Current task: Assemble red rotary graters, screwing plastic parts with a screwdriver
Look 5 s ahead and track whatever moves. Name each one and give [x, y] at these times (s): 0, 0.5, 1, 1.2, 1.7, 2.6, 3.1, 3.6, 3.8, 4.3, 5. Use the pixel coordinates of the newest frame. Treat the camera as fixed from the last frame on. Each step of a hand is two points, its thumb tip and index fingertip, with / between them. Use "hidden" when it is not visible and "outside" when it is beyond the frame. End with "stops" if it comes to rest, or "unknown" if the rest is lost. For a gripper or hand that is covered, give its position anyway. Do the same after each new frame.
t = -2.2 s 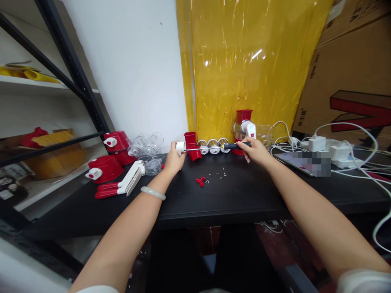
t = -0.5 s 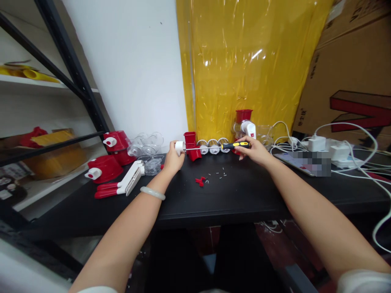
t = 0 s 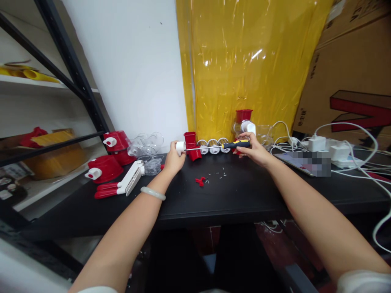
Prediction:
right hand: [236, 148]/[240, 138] [235, 147]/[239, 145] [236, 145]/[239, 139] [234, 150]/[238, 142] [233, 148]/[238, 152] [233, 149]/[236, 149] [233, 151]/[236, 141] [232, 152]/[235, 149] [232, 148]/[237, 153] [234, 152]/[237, 144] [235, 142]/[237, 144]

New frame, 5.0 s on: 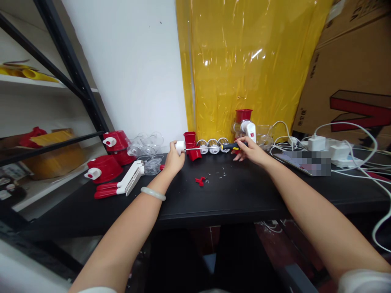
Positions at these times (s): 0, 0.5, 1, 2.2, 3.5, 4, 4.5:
right hand: [235, 142]/[237, 143] [234, 145]/[236, 145] [236, 145]/[238, 139] [237, 141]/[240, 148] [238, 146]/[239, 140] [237, 150]/[235, 144] [238, 146]/[238, 148]

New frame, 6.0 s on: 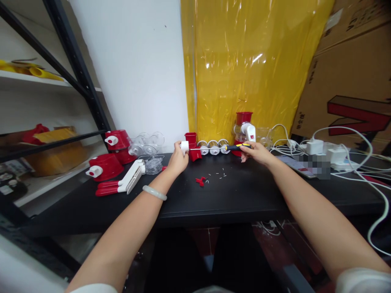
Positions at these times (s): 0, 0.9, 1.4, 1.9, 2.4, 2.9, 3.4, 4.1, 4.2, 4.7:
right hand: [239, 147]/[241, 150] [237, 147]/[239, 146] [237, 151]/[239, 148] [240, 143]/[243, 153] [239, 144]/[241, 158] [238, 152]/[239, 146] [238, 149]/[239, 150] [239, 145]/[240, 158] [239, 145]/[242, 158] [237, 146]/[239, 153]

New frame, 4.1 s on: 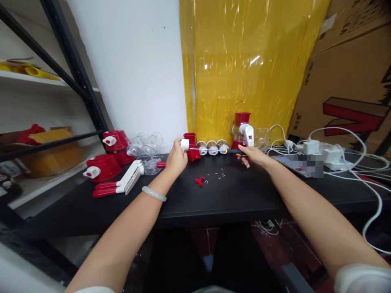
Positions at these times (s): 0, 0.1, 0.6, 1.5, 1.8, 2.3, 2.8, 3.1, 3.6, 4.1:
black and yellow screwdriver: [232, 151] [231, 151] [230, 151] [231, 153] [231, 155] [231, 157] [232, 158] [232, 158] [233, 160] [234, 162]
right hand: [237, 145]/[239, 158] [237, 145]/[241, 159] [235, 147]/[237, 153] [236, 147]/[236, 159] [234, 152]/[235, 152] [231, 162]/[237, 159] [232, 161]/[238, 161] [233, 160]/[239, 162] [234, 160]/[237, 165] [236, 160]/[238, 168]

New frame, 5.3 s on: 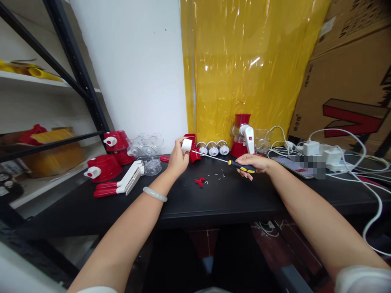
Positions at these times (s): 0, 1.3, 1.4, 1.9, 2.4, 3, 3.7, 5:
black and yellow screwdriver: [235, 164] [236, 165] [236, 165] [238, 165] [239, 166] [232, 160] [230, 154] [236, 152]
white crank handle with red grip: [186, 146] [187, 147] [187, 148] [187, 149] [185, 151] [187, 145] [184, 146] [178, 143]
left hand: [187, 152]/[185, 138] [187, 153]/[185, 138] [187, 153]/[185, 138] [188, 152]/[186, 140] [188, 153]/[183, 144] [185, 152]/[185, 138] [182, 153]/[183, 140] [180, 150]/[176, 139]
right hand: [237, 162]/[239, 172] [236, 160]/[244, 172] [236, 160]/[245, 172] [238, 161]/[247, 171] [238, 162]/[248, 173] [229, 164]/[232, 163] [228, 160]/[228, 156] [232, 157]/[238, 158]

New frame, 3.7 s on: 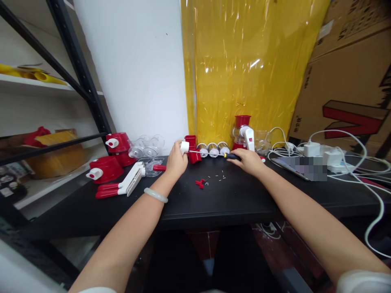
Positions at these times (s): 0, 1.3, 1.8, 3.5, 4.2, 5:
black and yellow screwdriver: [230, 155] [236, 154] [250, 166] [258, 175] stops
white crank handle with red grip: [185, 147] [179, 145] [179, 158] [174, 183] stops
clear plastic grater housing: [261, 142] [261, 142] [261, 142] [282, 110] [192, 141] [197, 154]
left hand: [183, 154]/[184, 142] [181, 151]/[177, 141] [182, 160]/[180, 151] [190, 161]/[186, 154] [181, 141]/[192, 145] [197, 156]/[187, 142]
right hand: [228, 161]/[229, 157] [233, 158]/[238, 159] [252, 169]/[258, 170] [278, 109]/[278, 108] [196, 154]/[199, 156] [206, 146]/[206, 142]

